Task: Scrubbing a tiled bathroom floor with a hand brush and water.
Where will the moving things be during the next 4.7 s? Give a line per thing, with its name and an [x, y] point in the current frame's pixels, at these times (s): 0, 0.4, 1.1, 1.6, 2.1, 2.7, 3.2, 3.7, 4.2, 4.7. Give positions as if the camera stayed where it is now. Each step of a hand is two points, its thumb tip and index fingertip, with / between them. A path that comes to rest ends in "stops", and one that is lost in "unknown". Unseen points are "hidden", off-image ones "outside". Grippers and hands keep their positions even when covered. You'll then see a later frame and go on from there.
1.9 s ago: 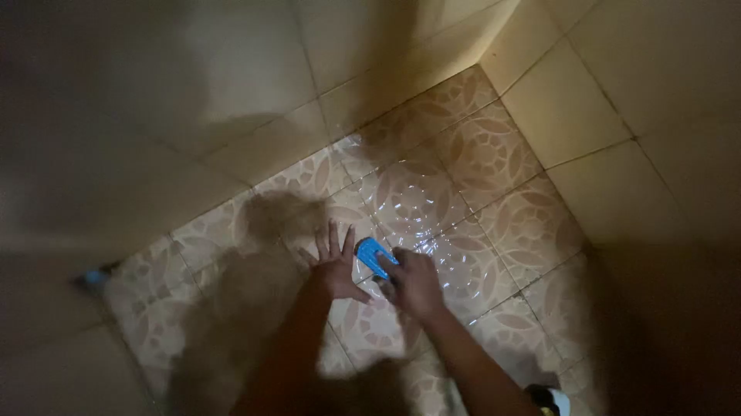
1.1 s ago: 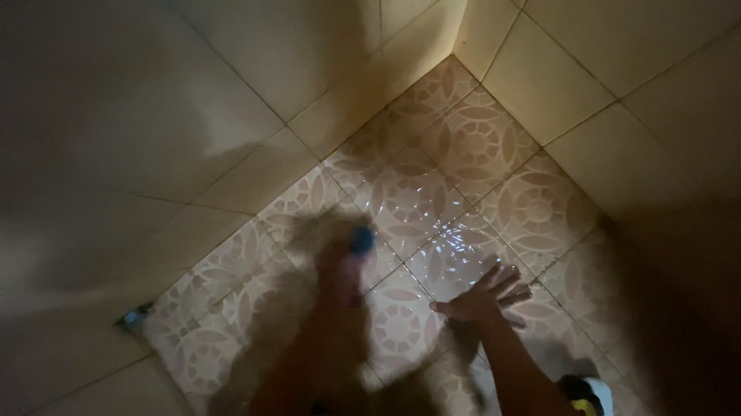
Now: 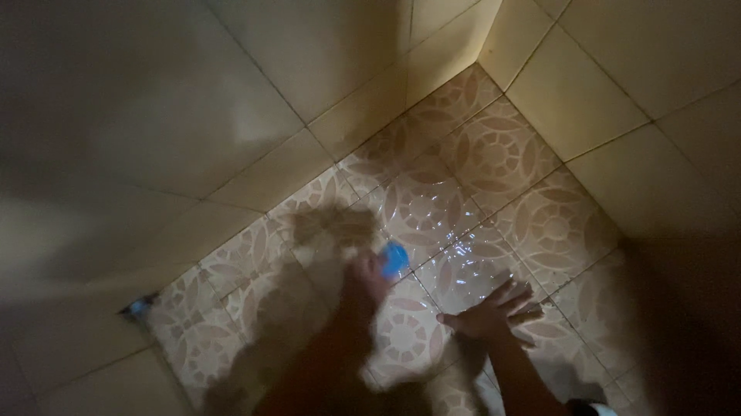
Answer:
blue hand scrub brush: [389, 262] [382, 249] [365, 205] [387, 221] [385, 221] [428, 280] [441, 295] [453, 284] [445, 286] [457, 284]
left hand: [387, 271]/[383, 258] [381, 242]/[370, 249] [371, 215]/[369, 225] [393, 230]/[381, 209] [390, 234]/[380, 223] [411, 278]/[415, 263] [426, 292]/[428, 272] [451, 295]/[444, 272] [415, 287]/[381, 248] [404, 323]/[365, 252]
right hand: [437, 316]/[518, 280] [436, 314]/[517, 279] [438, 319]/[521, 284] [442, 308]/[527, 276] [438, 316]/[521, 283] [436, 317]/[518, 282] [435, 315]/[517, 281] [434, 313]/[535, 274] [460, 295]/[474, 265] [446, 296]/[459, 266]

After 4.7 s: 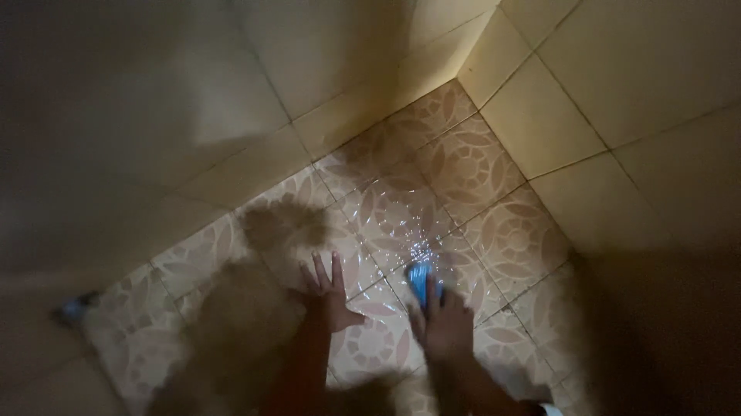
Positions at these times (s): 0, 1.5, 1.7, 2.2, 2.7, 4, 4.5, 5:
blue hand scrub brush: [425, 287] [406, 265] [407, 314] [407, 333] [440, 309] [485, 254] [500, 269] [522, 271]
right hand: [414, 299]/[427, 270] [404, 261]/[415, 292] [408, 325]/[404, 314] [410, 341]/[404, 335] [434, 325]/[439, 299] [472, 268]/[491, 265] [485, 277]/[509, 285] [509, 282]/[527, 281]

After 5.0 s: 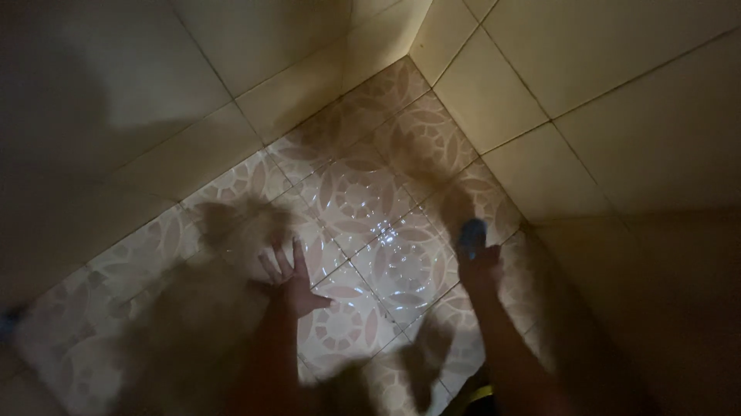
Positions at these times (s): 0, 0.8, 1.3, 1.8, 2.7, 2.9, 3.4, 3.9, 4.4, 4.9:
blue hand scrub brush: [472, 240] [417, 219] [394, 216] [360, 213] [303, 234] [287, 187] [332, 181] [415, 210] [430, 229] [451, 261]
left hand: [332, 307]/[293, 240] [329, 307]/[293, 240] [332, 306]/[293, 239] [331, 307]/[293, 241] [306, 259]/[294, 233] [312, 289]/[299, 242] [325, 304]/[291, 239] stops
right hand: [462, 252]/[477, 249] [419, 236]/[419, 232] [389, 231]/[392, 220] [353, 212]/[365, 220] [301, 252]/[293, 225] [289, 206]/[281, 182] [338, 203]/[331, 182] [406, 230]/[415, 220] [423, 243]/[430, 252] [441, 288]/[446, 268]

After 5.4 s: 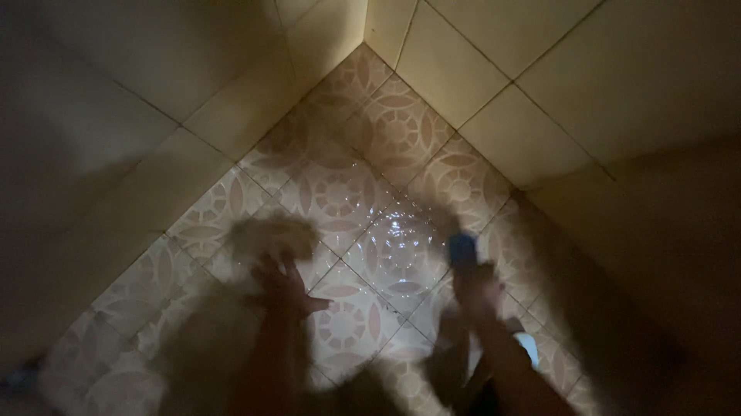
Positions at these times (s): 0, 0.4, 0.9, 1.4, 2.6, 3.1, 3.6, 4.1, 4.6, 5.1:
blue hand scrub brush: [464, 253] [439, 294] [440, 288] [427, 298] [369, 284] [353, 286] [350, 301] [402, 276] [376, 301] [306, 244]
left hand: [333, 306]/[282, 248] [333, 310]/[281, 249] [334, 308]/[285, 253] [335, 310]/[287, 254] [338, 309]/[282, 250] [333, 305]/[280, 248] [328, 307]/[279, 249] [337, 308]/[282, 251] [361, 306]/[374, 271] [322, 261]/[307, 248]
right hand: [453, 280]/[469, 268] [428, 310]/[442, 287] [428, 305]/[450, 282] [417, 316]/[425, 284] [369, 291]/[376, 303] [360, 308]/[345, 285] [358, 322]/[343, 300] [397, 292]/[397, 278] [383, 318]/[366, 297] [403, 308]/[464, 265]

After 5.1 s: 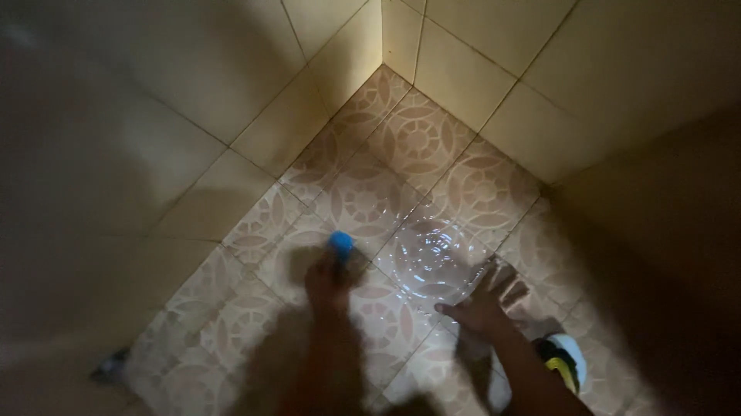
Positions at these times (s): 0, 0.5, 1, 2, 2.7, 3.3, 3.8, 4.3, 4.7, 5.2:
blue hand scrub brush: [339, 250] [338, 237] [349, 224] [390, 230] [440, 258] [454, 232] [431, 224] [442, 210] [463, 189] [494, 219]
left hand: [355, 265]/[341, 253] [341, 247]/[331, 237] [355, 239]/[355, 248] [376, 243]/[384, 223] [365, 266]/[338, 236] [366, 279]/[321, 250] [379, 311]/[336, 266] [381, 313]/[339, 267] stops
right hand: [434, 308]/[495, 265] [432, 310]/[501, 268] [438, 313]/[501, 271] [431, 281]/[448, 243] [442, 284]/[433, 263] [453, 265]/[454, 263] [425, 252]/[432, 236] [433, 237]/[443, 223] [451, 218]/[469, 188] [479, 245]/[500, 223]

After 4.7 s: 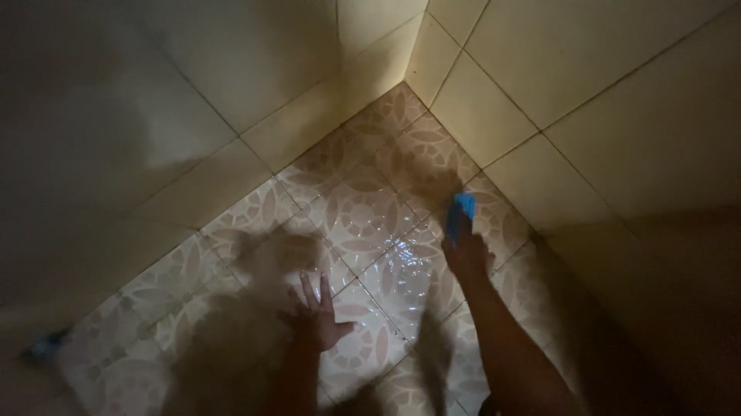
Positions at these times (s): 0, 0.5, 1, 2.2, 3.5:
blue hand scrub brush: [461, 217] [483, 251] [508, 266] [409, 261] [409, 153]
left hand: [358, 327]/[324, 276] [359, 327]/[327, 275] [356, 323]/[322, 273] [368, 327]/[332, 273] [326, 315]/[338, 273]
right hand: [444, 243]/[466, 217] [464, 274]/[487, 255] [486, 284]/[499, 286] [413, 283]/[413, 266] [400, 178]/[419, 172]

